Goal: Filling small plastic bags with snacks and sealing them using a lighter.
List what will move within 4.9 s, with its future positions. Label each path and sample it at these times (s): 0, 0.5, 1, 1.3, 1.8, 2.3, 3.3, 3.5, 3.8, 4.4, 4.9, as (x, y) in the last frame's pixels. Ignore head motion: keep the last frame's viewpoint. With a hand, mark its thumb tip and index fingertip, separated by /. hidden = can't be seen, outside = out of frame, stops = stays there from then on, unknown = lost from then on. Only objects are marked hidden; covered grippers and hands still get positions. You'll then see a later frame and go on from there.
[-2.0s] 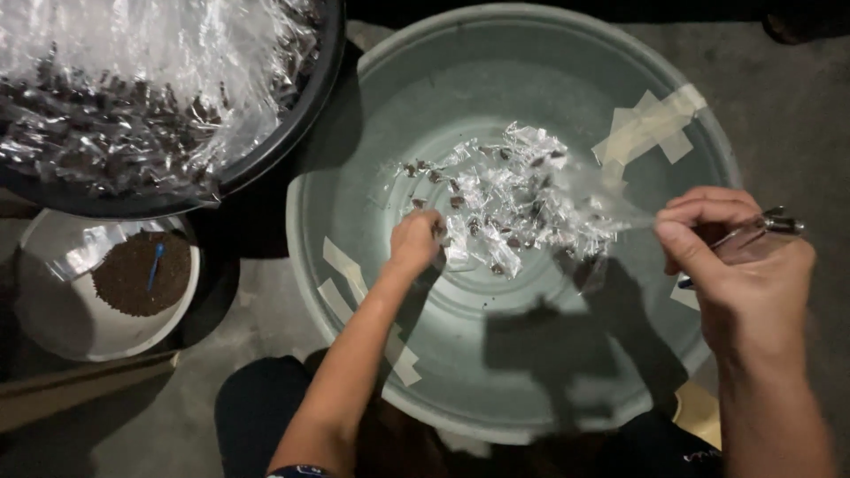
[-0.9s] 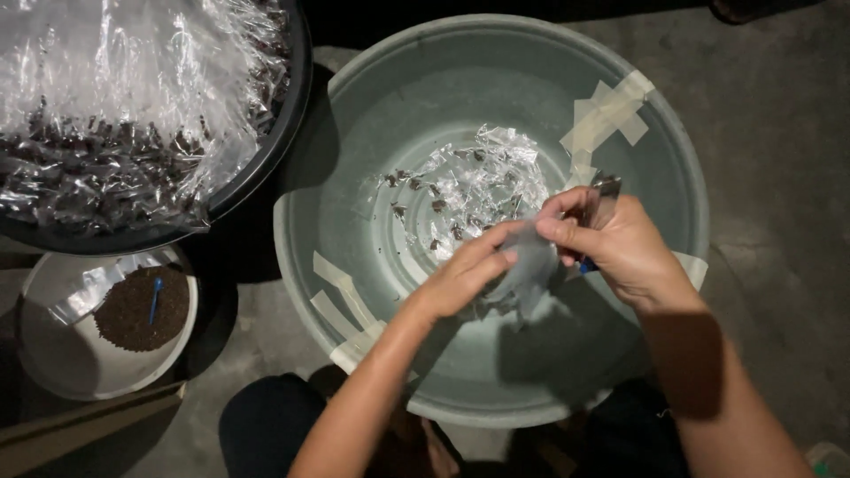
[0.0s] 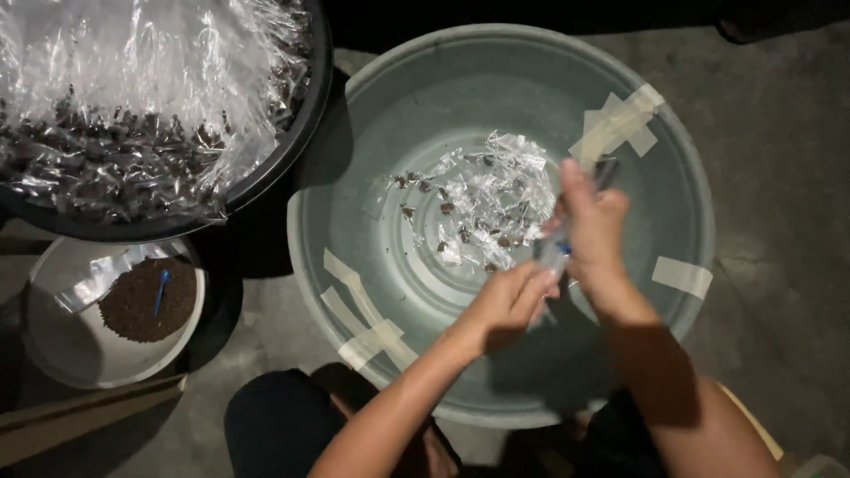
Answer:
metal stapler with blue ends: (592, 189) (669, 219) (662, 193) (650, 195) (670, 201) (649, 214) (798, 205) (791, 209) (770, 208) (726, 208) (654, 204)
bunch of small filled plastic bags: (545, 272) (111, 100) hidden hidden hidden hidden hidden hidden hidden hidden hidden
bunch of small filled plastic bags: hidden hidden hidden hidden hidden (577, 221) (669, 204) (664, 215) (649, 194) (622, 228) (567, 258)
left hand: (555, 278)/(550, 296) (113, 90)/(145, 118) (139, 48)/(87, 15) (380, 174)/(382, 173) (425, 196)/(420, 198) (558, 214)/(558, 209) (558, 265)/(550, 235) (480, 290)/(493, 258) (437, 279)/(444, 280) (501, 216)/(498, 221) (565, 228)/(564, 215)
right hand: (570, 163)/(563, 207) (681, 163)/(652, 193) (641, 166)/(616, 188) (621, 175)/(603, 192) (632, 183)/(622, 196) (608, 212)/(610, 195) (727, 182)/(726, 176) (730, 180)/(728, 180) (703, 182)/(711, 177) (660, 201)/(657, 200) (598, 199)/(596, 190)

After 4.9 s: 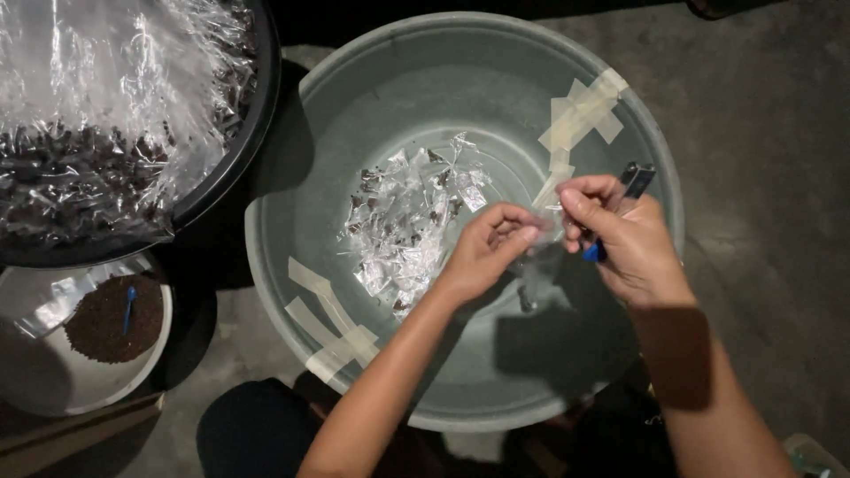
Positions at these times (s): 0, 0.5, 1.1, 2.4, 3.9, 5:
metal stapler with blue ends: (623, 199) (699, 197) (609, 206) (706, 201) (681, 207) (607, 202)
bunch of small filled plastic bags: (538, 259) (572, 221) (536, 253) (586, 227) (535, 219) (530, 247)
left hand: (534, 228)/(533, 214) (476, 272)/(449, 254) (532, 227)/(545, 208) (483, 182)/(480, 193) (440, 232)/(435, 244) (473, 200)/(472, 186)
right hand: (565, 197)/(564, 186) (625, 185)/(635, 183) (560, 216)/(559, 186) (648, 201)/(642, 209) (601, 196)/(609, 194) (551, 211)/(548, 185)

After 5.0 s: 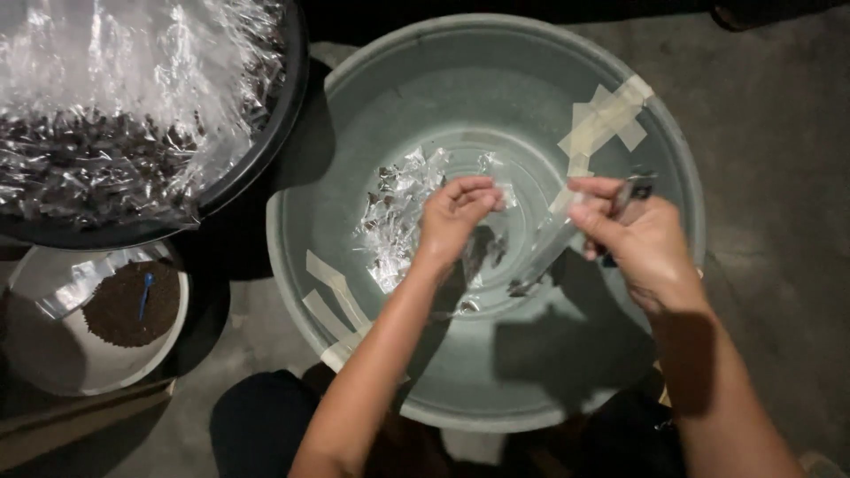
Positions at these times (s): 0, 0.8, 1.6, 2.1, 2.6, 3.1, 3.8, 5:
metal stapler with blue ends: (628, 206) (635, 198) (639, 186) (654, 218) (643, 188) (642, 183) (531, 240) (718, 212)
bunch of small filled plastic bags: (547, 248) (540, 253) (547, 265) (3, 87) hidden hidden hidden hidden
bunch of small filled plastic bags: hidden hidden hidden hidden hidden hidden (443, 231) (621, 218)
left hand: (491, 200)/(490, 186) (538, 231)/(546, 268) (512, 301)/(516, 307) (49, 31)/outside (177, 92)/(123, 45) (448, 218)/(451, 225) (464, 179)/(447, 158) (464, 298)/(465, 302)
right hand: (571, 213)/(569, 188) (566, 191)/(576, 177) (628, 145)/(616, 175) (670, 156)/(639, 180) (608, 159)/(596, 169) (596, 168)/(590, 177) (498, 262)/(510, 254) (661, 174)/(674, 169)

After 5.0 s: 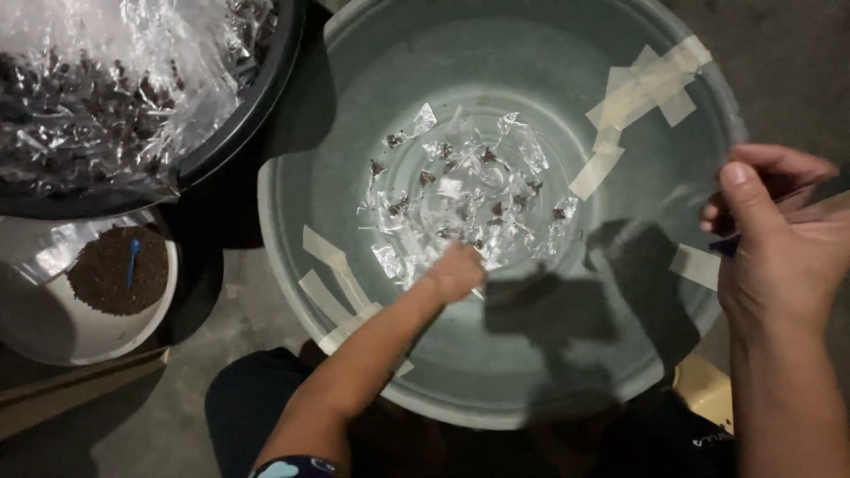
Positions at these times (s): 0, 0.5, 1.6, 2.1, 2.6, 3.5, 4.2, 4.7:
metal stapler with blue ends: (797, 215) (825, 210) (708, 191) (717, 188) (802, 194) (718, 193) outside outside
bunch of small filled plastic bags: (671, 212) (671, 213) (598, 206) (592, 214) (641, 234) (601, 227) (689, 198) (678, 203)
left hand: (471, 277)/(471, 281) (515, 161)/(520, 158) (609, 172)/(592, 141) (590, 182)/(570, 143) (602, 266)/(598, 289) (536, 161)/(521, 139) (570, 219)/(573, 224) (490, 150)/(490, 156)
right hand: (730, 164)/(746, 158) (745, 184)/(747, 179) (645, 184)/(647, 157) (640, 178)/(639, 156) (704, 174)/(709, 170) (663, 195)/(647, 180) (776, 199)/(770, 212) (755, 197)/(764, 197)

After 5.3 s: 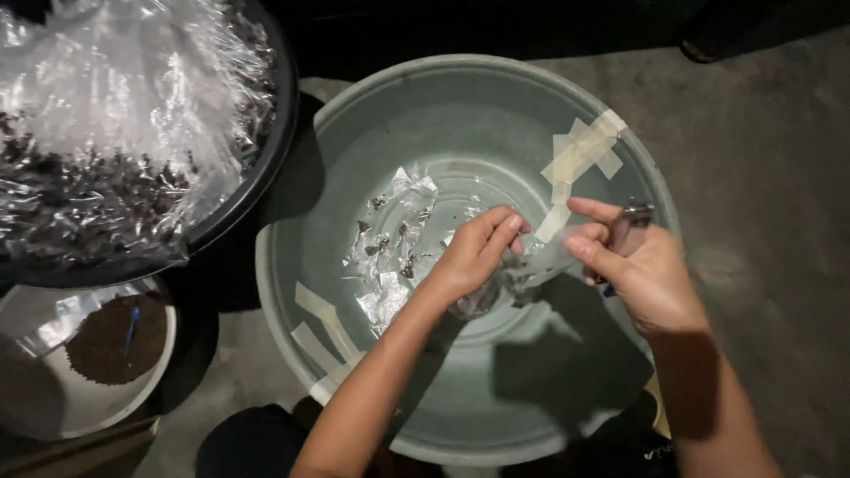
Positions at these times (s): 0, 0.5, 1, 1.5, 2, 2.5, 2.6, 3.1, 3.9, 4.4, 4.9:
metal stapler with blue ends: (627, 235) (562, 253) (537, 266) (525, 273) (596, 238) (595, 229) (599, 232) (573, 240) (620, 223) (585, 234) (489, 373)
bunch of small filled plastic bags: (542, 268) (507, 287) (488, 284) (482, 285) (505, 277) (521, 284) (520, 308) (511, 285) (386, 297) (85, 129) hidden
left hand: (516, 221)/(527, 234) (499, 228)/(502, 220) (483, 213)/(477, 202) (490, 223)/(478, 194) (502, 257)/(491, 207) (528, 272)/(540, 295) (533, 277)/(543, 290) (520, 260)/(533, 295) (393, 273)/(392, 288) (133, 125)/(85, 98) (446, 444)/(448, 398)
right hand: (572, 242)/(569, 207) (526, 275)/(527, 261) (491, 289)/(497, 277) (493, 299)/(517, 301) (538, 240)/(536, 223) (533, 236)/(544, 229) (535, 231)/(547, 225) (543, 213)/(545, 208) (611, 179)/(599, 213) (582, 200)/(562, 236) (441, 417)/(498, 365)

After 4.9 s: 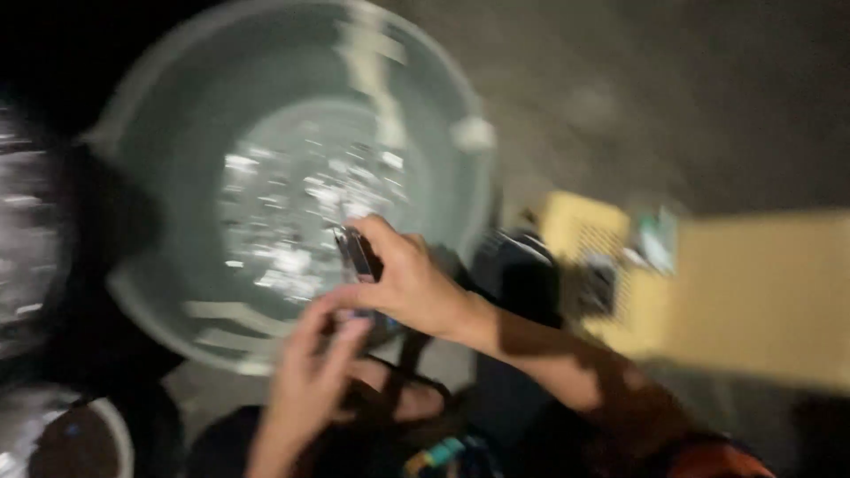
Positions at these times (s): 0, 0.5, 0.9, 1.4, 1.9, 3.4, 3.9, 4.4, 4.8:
metal stapler with blue ends: (356, 259) (529, 401) (527, 422) (518, 434) (470, 430) outside outside outside outside
strip of staples: hidden hidden hidden (639, 325) (636, 328) outside outside outside hidden
left hand: (353, 330)/(347, 301) (490, 388)/(502, 381) (520, 412)/(535, 411) (519, 434)/(530, 416) (465, 423)/(493, 440) (450, 469)/outside outside outside/(472, 477) outside/(473, 476)
right hand: (330, 306)/(364, 252) (544, 436)/(529, 428) (643, 335)/(635, 321) (642, 324)/(641, 320) (630, 329)/(638, 319) outside outside outside outside

